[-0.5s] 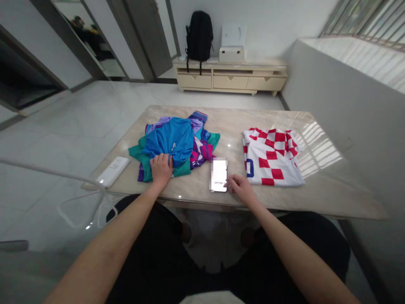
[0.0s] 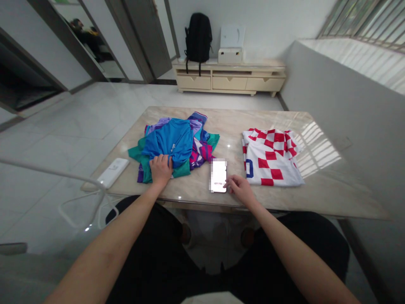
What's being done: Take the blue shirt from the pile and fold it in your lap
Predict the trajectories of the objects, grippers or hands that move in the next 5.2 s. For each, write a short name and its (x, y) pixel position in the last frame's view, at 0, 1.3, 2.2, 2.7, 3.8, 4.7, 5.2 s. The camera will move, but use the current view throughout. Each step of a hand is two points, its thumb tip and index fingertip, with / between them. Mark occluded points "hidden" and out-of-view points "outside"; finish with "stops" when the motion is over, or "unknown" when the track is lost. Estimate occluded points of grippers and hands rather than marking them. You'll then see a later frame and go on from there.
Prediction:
blue shirt: (170, 142) (170, 142) (188, 262) (198, 281) (202, 239) (207, 246) (197, 267)
left hand: (171, 159)/(170, 160) (172, 159)/(170, 159) (182, 255)/(194, 249) (207, 256)/(209, 253) (189, 231)/(187, 229) (216, 267)/(208, 275) (201, 217)/(215, 218)

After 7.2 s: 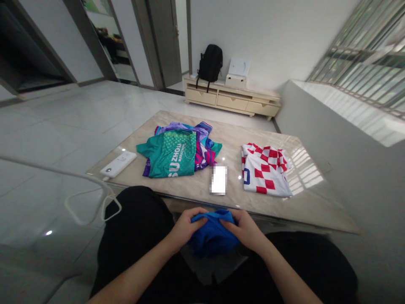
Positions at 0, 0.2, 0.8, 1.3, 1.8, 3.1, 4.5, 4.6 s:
blue shirt: (214, 232) (213, 236) (214, 239) (210, 241) (215, 239) (233, 217) (210, 245) (209, 247)
left hand: (210, 219)/(210, 218) (213, 226)/(214, 221) (217, 228)/(214, 235) (217, 230)/(213, 239) (218, 234)/(217, 236) (200, 218)/(206, 212) (211, 231)/(211, 230) (211, 230)/(210, 230)
right hand: (221, 221)/(221, 225) (216, 234)/(221, 237) (214, 241)/(210, 224) (231, 222)/(228, 216) (229, 217)/(229, 219) (270, 190)/(268, 191) (217, 220)/(216, 226) (216, 220)/(215, 225)

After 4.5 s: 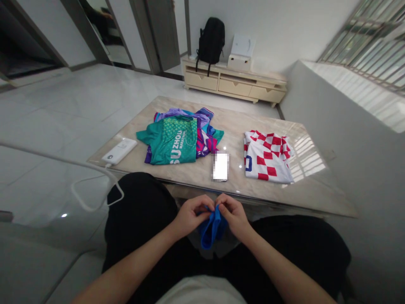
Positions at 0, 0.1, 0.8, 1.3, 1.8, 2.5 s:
blue shirt: (212, 226) (211, 228) (212, 228) (206, 218) (207, 218) (211, 215)
left hand: (213, 214)/(213, 213) (214, 213)/(213, 213) (211, 210)/(219, 212) (201, 200)/(205, 197) (204, 203)/(209, 199) (207, 202)/(210, 195)
right hand: (219, 204)/(218, 209) (218, 204)/(217, 209) (214, 202)/(213, 208) (211, 212)/(213, 196) (222, 207)/(216, 204) (221, 204)/(217, 202)

